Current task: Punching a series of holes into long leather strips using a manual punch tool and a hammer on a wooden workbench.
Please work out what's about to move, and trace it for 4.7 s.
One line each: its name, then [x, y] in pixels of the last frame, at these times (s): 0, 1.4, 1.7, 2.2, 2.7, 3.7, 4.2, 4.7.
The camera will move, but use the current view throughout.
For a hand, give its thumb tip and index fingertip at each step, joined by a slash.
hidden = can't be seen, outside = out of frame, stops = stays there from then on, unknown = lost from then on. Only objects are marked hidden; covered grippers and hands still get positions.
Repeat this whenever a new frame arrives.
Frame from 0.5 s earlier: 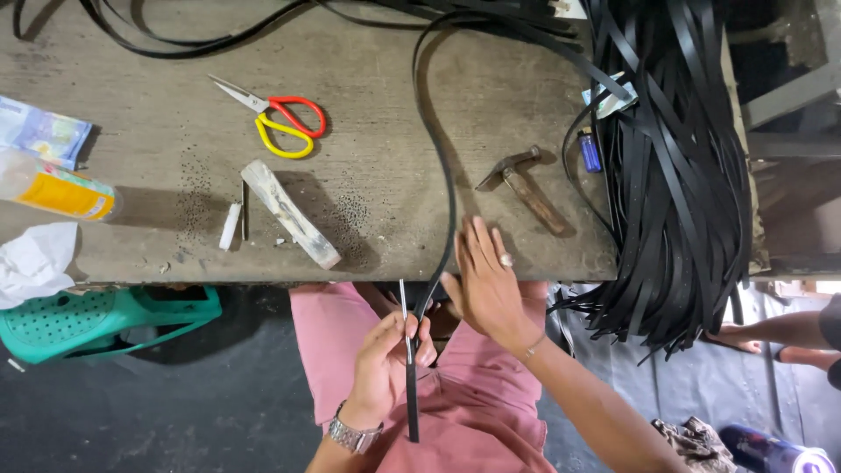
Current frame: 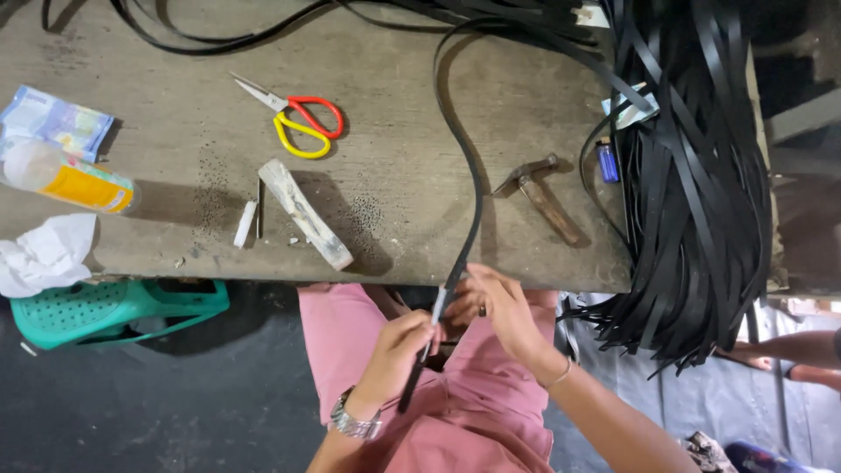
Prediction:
long black leather strip: [456, 127] [458, 108] [460, 109] [445, 181] [717, 196] hidden hidden hidden
silver metal punch tool: [434, 319] [425, 242] [417, 225] [415, 240] stops
left hand: [434, 326]/[438, 348] [424, 256]/[429, 268] [414, 239]/[403, 230] [496, 237]/[487, 250] [563, 276]/[567, 221] outside [534, 222]/[540, 218] [637, 300]/[646, 302]
right hand: [474, 271]/[455, 275] [495, 264]/[488, 232] [493, 279]/[484, 250] [595, 309]/[626, 315] outside/[839, 305] outside [578, 194]/[570, 186] [698, 322]/[714, 312]

